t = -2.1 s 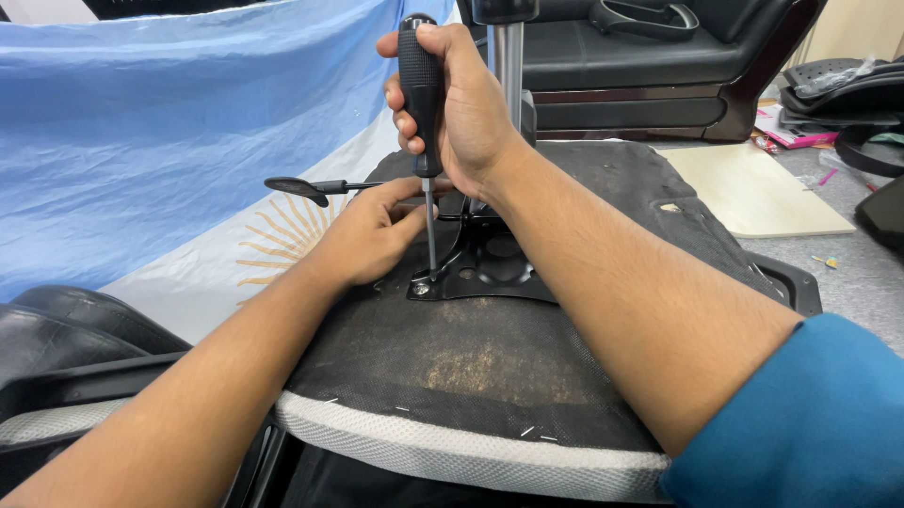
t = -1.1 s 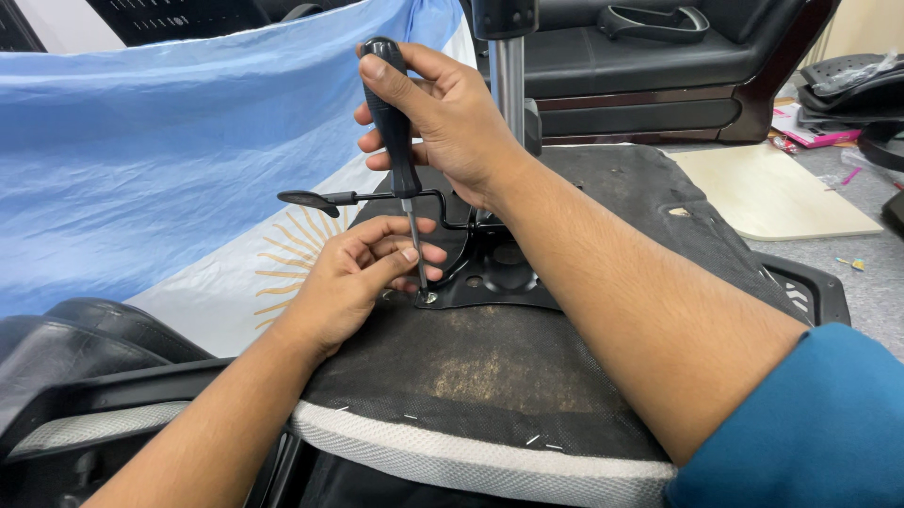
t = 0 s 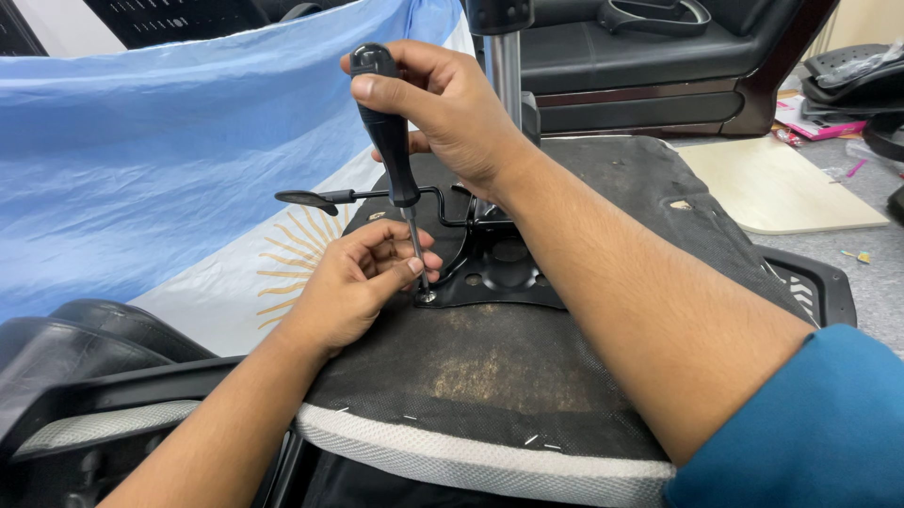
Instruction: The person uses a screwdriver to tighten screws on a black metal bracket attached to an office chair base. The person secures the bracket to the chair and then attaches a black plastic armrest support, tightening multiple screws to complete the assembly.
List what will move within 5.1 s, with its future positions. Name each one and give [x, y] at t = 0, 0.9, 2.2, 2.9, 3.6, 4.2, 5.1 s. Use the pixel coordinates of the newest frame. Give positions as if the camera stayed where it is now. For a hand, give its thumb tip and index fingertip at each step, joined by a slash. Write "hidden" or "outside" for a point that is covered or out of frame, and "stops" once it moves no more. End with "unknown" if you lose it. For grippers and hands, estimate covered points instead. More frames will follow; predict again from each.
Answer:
black-handled screwdriver: [397, 161] [393, 163] [445, 149] [433, 155] [423, 162] [419, 165] [416, 167]
left hand: [420, 262]/[427, 245] [431, 388]/[402, 311] [422, 319]/[404, 281] [433, 232]/[451, 219] [428, 251]/[438, 241] [431, 254]/[437, 246] [434, 261]/[431, 253]
right hand: [356, 88]/[343, 70] [359, 74]/[341, 28] [440, 83]/[440, 42] [411, 91]/[414, 39] [398, 105]/[399, 48] [378, 108]/[389, 53] [379, 123]/[385, 57]

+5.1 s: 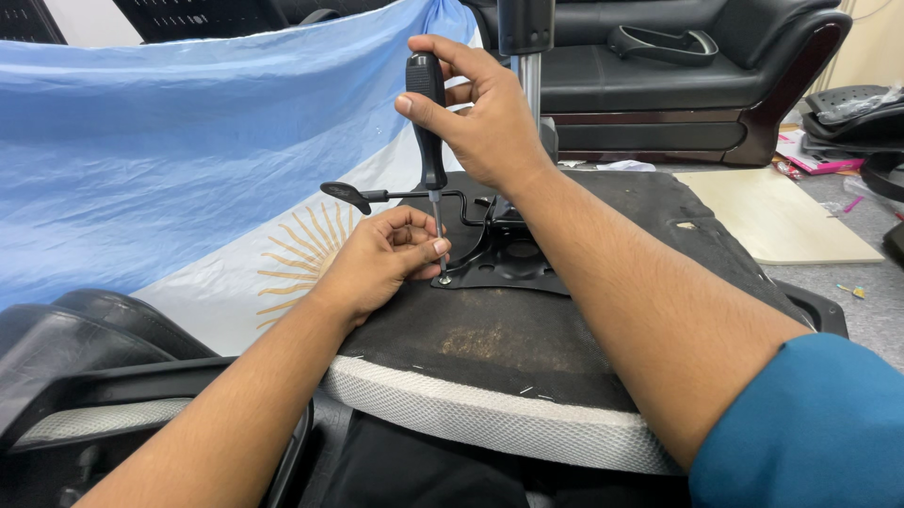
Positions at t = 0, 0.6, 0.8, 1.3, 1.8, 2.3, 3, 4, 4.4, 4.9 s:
black-handled screwdriver: [431, 152] [426, 156] [430, 155] [430, 154] [423, 153] [431, 153] [429, 149] [416, 136] [433, 135] [426, 135]
left hand: [442, 245]/[439, 237] [435, 237]/[451, 222] [437, 237]/[451, 222] [441, 237]/[449, 223] [426, 211]/[411, 150] [418, 232]/[420, 152] [406, 202]/[414, 159] [382, 155]/[415, 164] [416, 136]/[451, 127] [409, 160]/[439, 142]
right hand: [400, 108]/[409, 48] [411, 96]/[405, 43] [392, 110]/[408, 47] [432, 90]/[407, 40] [417, 91]/[401, 36] [401, 101]/[411, 41] [402, 100]/[414, 41] [382, 81]/[394, 17] [426, 74]/[439, 20] [408, 72]/[413, 17]

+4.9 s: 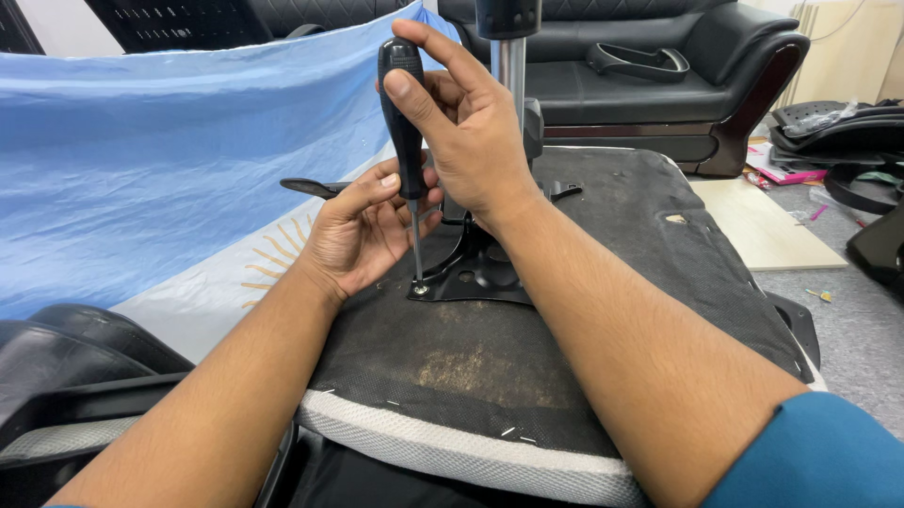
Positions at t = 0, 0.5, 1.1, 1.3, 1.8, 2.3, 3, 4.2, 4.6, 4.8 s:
left hand: [392, 178]/[423, 158] [396, 192]/[415, 170] [413, 191]/[422, 170] [420, 187]/[424, 167] [413, 169]/[435, 169] [414, 178]/[430, 168] [399, 163]/[427, 166] [420, 179]/[436, 159] [405, 168]/[429, 166] [403, 167]/[430, 165]
right hand: [390, 89]/[394, 32] [408, 84]/[396, 43] [401, 75]/[408, 56] [410, 67]/[407, 48] [419, 67]/[410, 49] [398, 88]/[399, 48] [395, 87]/[395, 49] [412, 83]/[401, 55] [380, 108]/[389, 54] [386, 101]/[399, 39]

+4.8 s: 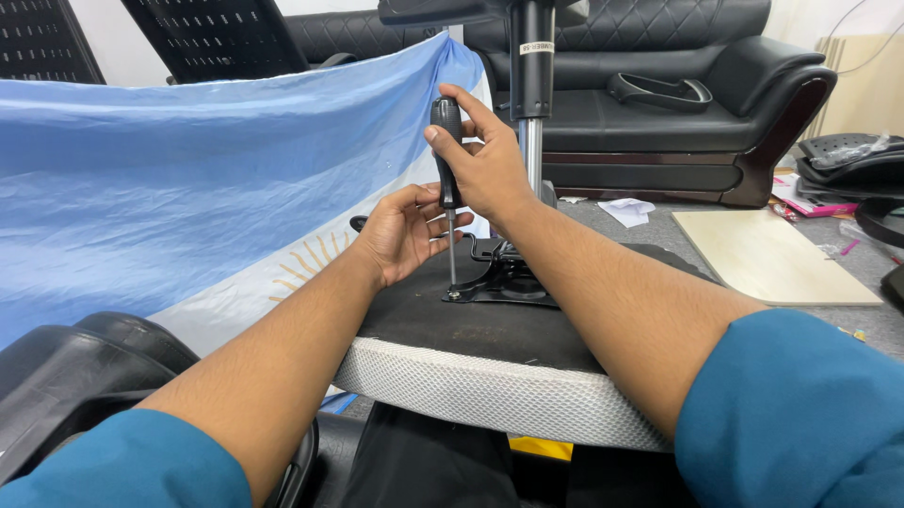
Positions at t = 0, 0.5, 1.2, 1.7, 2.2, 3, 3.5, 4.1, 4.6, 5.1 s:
left hand: [436, 190]/[458, 189] [441, 201]/[451, 190] [445, 194]/[454, 190] [441, 197]/[453, 194] stops
right hand: [425, 135]/[437, 85] [438, 130]/[433, 94] [443, 126]/[435, 89] [424, 141]/[436, 98] [453, 127]/[446, 87] [442, 150]/[455, 89] [446, 147]/[448, 95] [427, 155]/[453, 93] [439, 152]/[463, 78] [446, 152]/[454, 81]

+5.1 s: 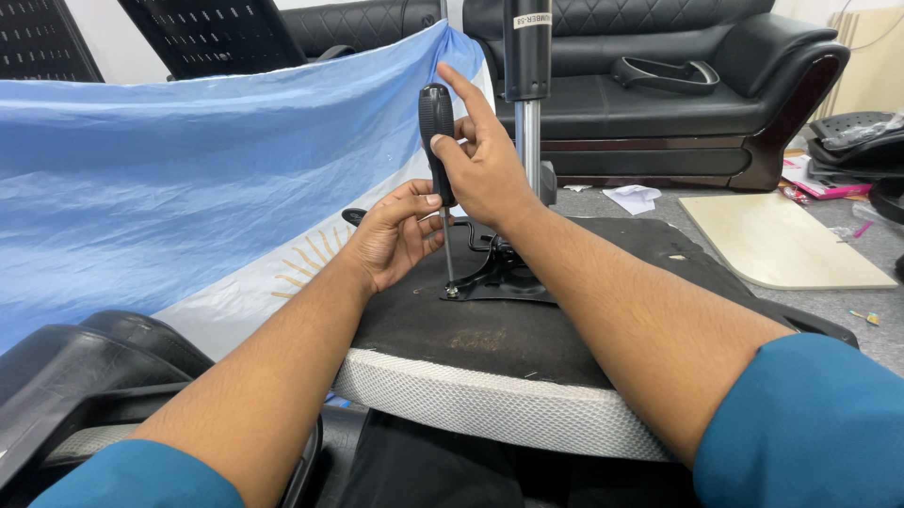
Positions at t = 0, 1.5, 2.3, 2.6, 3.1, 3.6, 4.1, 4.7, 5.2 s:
left hand: [435, 198]/[439, 191] [430, 197]/[443, 193] [428, 195]/[442, 193] [439, 199]/[439, 188] [427, 189]/[442, 197] [430, 195]/[435, 190] [443, 222]/[449, 205] [436, 241]/[450, 233] [442, 264]/[454, 255]
right hand: [440, 145]/[446, 69] [423, 132]/[440, 70] [407, 151]/[434, 83] [426, 144]/[446, 71] [419, 140]/[437, 72] [417, 153]/[443, 75] [442, 147]/[447, 82] [420, 194]/[430, 182] [419, 213]/[433, 201]

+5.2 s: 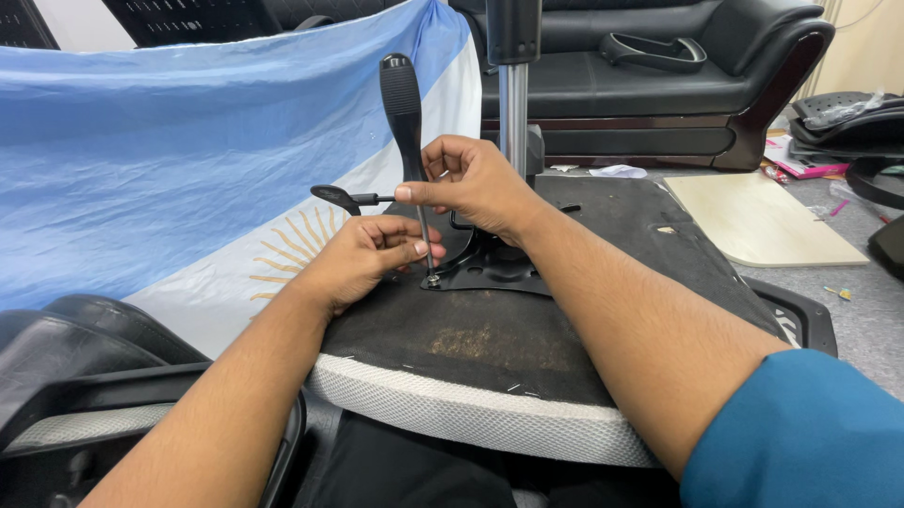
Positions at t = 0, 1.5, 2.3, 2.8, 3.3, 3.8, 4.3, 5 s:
left hand: [426, 246]/[439, 237] [425, 254]/[440, 247] [430, 257]/[425, 252] [422, 253]/[436, 249] [426, 255]/[429, 251] [421, 246]/[437, 231] [421, 246]/[434, 237] [431, 251]/[422, 246]
right hand: [402, 193]/[417, 180] [415, 227]/[424, 217] [415, 224]/[412, 216] [409, 216]/[404, 211] [415, 206]/[420, 197] [410, 211]/[406, 203] [404, 186]/[406, 170] [410, 176]/[409, 156]

